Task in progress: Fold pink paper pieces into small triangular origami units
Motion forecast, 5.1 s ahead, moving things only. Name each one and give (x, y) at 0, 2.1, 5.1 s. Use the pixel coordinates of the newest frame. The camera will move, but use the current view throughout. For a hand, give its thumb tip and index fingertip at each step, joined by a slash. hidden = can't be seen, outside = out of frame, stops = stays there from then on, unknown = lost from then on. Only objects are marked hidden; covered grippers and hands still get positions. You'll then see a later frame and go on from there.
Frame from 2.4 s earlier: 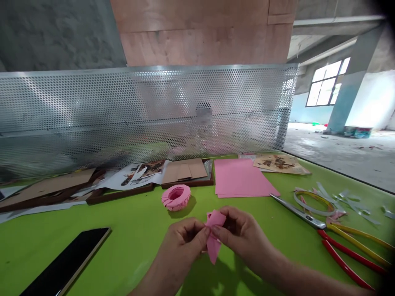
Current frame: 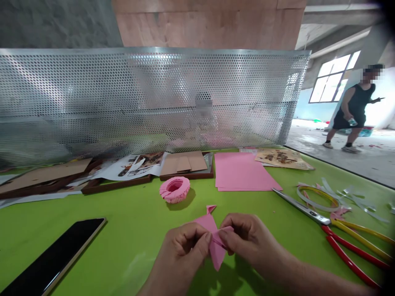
folded pink origami paper: (213, 235) (211, 224) (207, 227)
left hand: (216, 233)/(221, 255) (213, 233)/(217, 255) (228, 244)/(227, 263)
right hand: (217, 236)/(222, 248) (216, 238)/(213, 240) (221, 232)/(222, 239)

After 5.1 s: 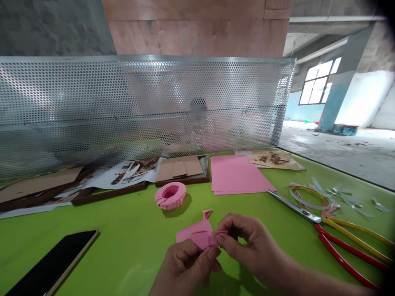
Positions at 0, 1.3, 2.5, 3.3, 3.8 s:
left hand: (224, 250)/(224, 269) (205, 237)/(208, 256) (209, 239)/(210, 273) (206, 231)/(209, 235) (213, 236)/(214, 260)
right hand: (217, 238)/(218, 245) (217, 254)/(209, 248) (212, 250)/(218, 237) (217, 231)/(218, 236) (212, 237)/(219, 247)

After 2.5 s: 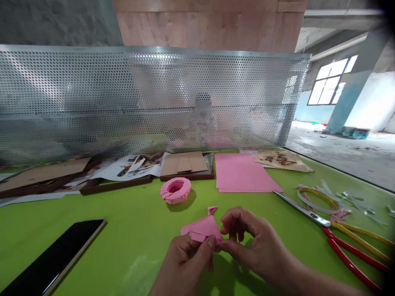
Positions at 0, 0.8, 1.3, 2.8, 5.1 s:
left hand: (216, 235)/(217, 268) (214, 227)/(217, 231) (221, 232)/(221, 256) (211, 229)/(213, 247) unknown
right hand: (219, 246)/(225, 233) (225, 228)/(226, 233) (220, 233)/(226, 243) (224, 250)/(220, 247) (230, 243)/(226, 245)

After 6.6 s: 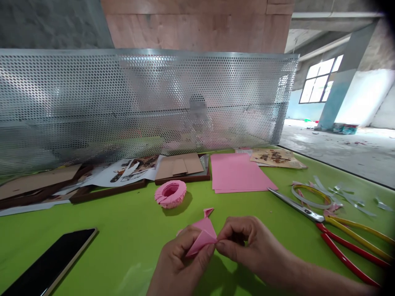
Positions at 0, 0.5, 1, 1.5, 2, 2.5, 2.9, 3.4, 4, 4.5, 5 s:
folded pink origami paper: (202, 234) (201, 234) (202, 237) (210, 236) (206, 233) (206, 232) (205, 232) (205, 228) (208, 230) (206, 230) (208, 239)
left hand: (216, 241)/(218, 251) (218, 244)/(214, 248) (226, 249)/(218, 265) (211, 240)/(210, 259) (208, 233)/(205, 256) (212, 242)/(208, 265) (215, 239)/(210, 267) (213, 239)/(211, 262) (215, 246)/(212, 267) (204, 234)/(205, 248) (215, 252)/(206, 263)
right hand: (218, 246)/(222, 257) (214, 244)/(222, 253) (224, 250)/(228, 257) (230, 235)/(236, 242) (220, 257)/(216, 259) (221, 253)/(221, 263) (220, 252)/(217, 261) (215, 243)/(222, 237) (210, 253)/(213, 218) (225, 233)/(220, 209) (223, 257)/(217, 262)

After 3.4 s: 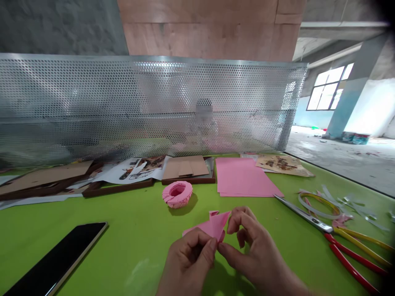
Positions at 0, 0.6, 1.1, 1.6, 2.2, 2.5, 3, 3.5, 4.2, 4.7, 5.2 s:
folded pink origami paper: (212, 228) (215, 230) (214, 230) (216, 238) (215, 237) (214, 237) (214, 232) (219, 232) (217, 234) stops
left hand: (220, 239)/(219, 261) (222, 246)/(219, 266) (211, 234)/(212, 247) (222, 251)/(214, 261) (224, 250)/(216, 262) (224, 253)/(217, 263) (220, 247)/(220, 270) (223, 244)/(219, 261) (220, 248)/(214, 264) (221, 245)/(217, 264) (219, 240)/(212, 259)
right hand: (222, 244)/(229, 238) (218, 252)/(219, 219) (231, 234)/(227, 211) (230, 256)/(224, 261) (230, 260)/(226, 263) (227, 256)/(223, 262) (226, 252)/(226, 245) (224, 246)/(223, 216) (221, 245)/(234, 260) (221, 249)/(229, 263) (225, 239)/(226, 257)

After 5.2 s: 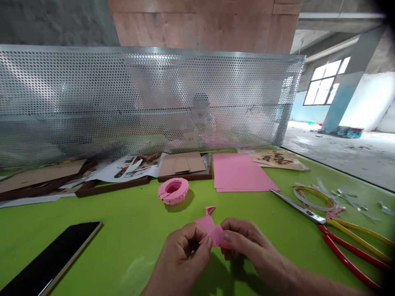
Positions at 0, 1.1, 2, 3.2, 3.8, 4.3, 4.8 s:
left hand: (214, 236)/(207, 255) (223, 237)/(215, 259) (225, 240)/(216, 265) (215, 236)/(213, 258) (216, 237)/(211, 261) (218, 238)/(211, 262) (218, 239)/(214, 264)
right hand: (219, 235)/(221, 253) (211, 243)/(220, 257) (217, 234)/(221, 246) (217, 237)/(215, 245) (220, 235)/(216, 242) (218, 238)/(221, 248) (222, 246)/(207, 238)

